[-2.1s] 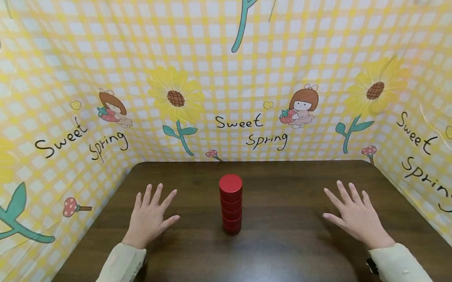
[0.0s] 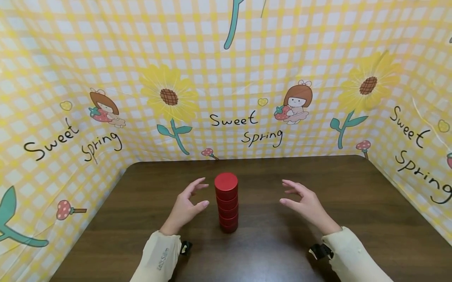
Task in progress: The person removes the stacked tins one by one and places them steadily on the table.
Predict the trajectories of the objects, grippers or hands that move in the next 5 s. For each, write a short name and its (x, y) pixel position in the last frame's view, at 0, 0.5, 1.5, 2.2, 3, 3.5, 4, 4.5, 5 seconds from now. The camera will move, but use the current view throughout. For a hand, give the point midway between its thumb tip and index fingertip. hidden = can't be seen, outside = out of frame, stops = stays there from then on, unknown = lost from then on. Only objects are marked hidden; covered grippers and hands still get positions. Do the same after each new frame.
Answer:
round red tin: (226, 186) (226, 186) (226, 186) (227, 186) (227, 185) (229, 185) (231, 185) (238, 183) (247, 184)
left hand: (201, 188) (207, 188) (212, 188) (218, 191) stops
right hand: (273, 190) (253, 187) (228, 183) (220, 181) (220, 180) (222, 181) (224, 182) (231, 182) (239, 181)

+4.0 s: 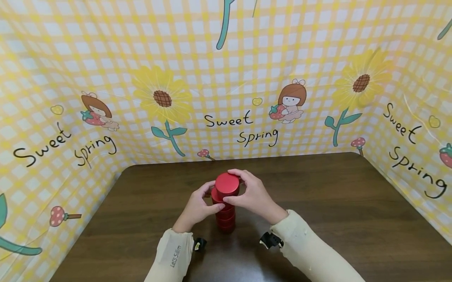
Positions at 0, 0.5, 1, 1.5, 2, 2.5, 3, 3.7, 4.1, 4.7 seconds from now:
round red tin: (227, 186) (234, 183) (243, 184) (251, 193) (262, 193) (266, 198) (270, 202) (272, 208) (273, 212) (273, 218)
right hand: (219, 184) (226, 183) (234, 182) (242, 191) (251, 192) (256, 197) (260, 200) (262, 207) (263, 210) (263, 217)

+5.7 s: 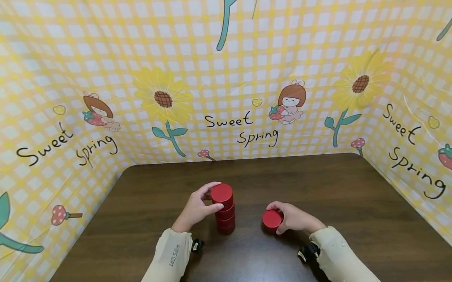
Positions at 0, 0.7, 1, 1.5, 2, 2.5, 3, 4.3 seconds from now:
left hand: (215, 193) (215, 193) (215, 193) (215, 193) (215, 193) (216, 198) (216, 202) (217, 203)
right hand: (262, 221) (263, 221) (265, 221) (265, 222) (256, 198) (228, 191) (217, 193) (215, 192)

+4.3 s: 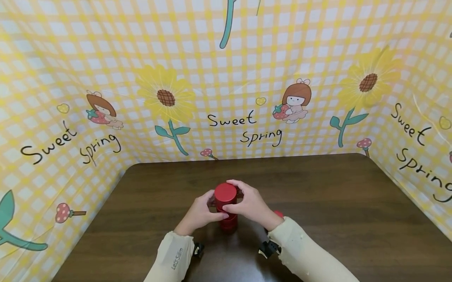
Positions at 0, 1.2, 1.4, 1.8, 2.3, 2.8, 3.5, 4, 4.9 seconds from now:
round red tin: (225, 196) (248, 191) (250, 192) (256, 193) (270, 195) (277, 200) (298, 203) (305, 209) (300, 215)
right hand: (218, 193) (240, 189) (241, 190) (247, 191) (260, 192) (268, 198) (287, 201) (294, 207) (290, 213)

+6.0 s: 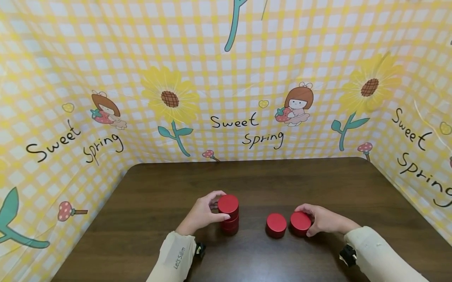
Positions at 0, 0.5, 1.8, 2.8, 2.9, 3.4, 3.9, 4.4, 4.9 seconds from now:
right hand: (291, 222) (291, 223) (292, 219) (268, 197) (263, 197) (241, 204) (225, 202) (220, 203) (220, 204)

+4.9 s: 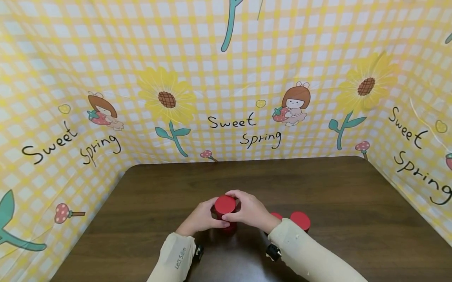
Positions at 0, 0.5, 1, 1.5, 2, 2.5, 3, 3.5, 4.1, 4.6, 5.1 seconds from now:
round red tin: (225, 208) (225, 207) (226, 206) (235, 209) (249, 209) (259, 207) (270, 209) (280, 209) (302, 209) (322, 212) (332, 215)
right hand: (217, 204) (216, 203) (217, 202) (226, 207) (240, 207) (250, 204) (261, 205) (270, 205) (292, 207) (310, 208) (320, 211)

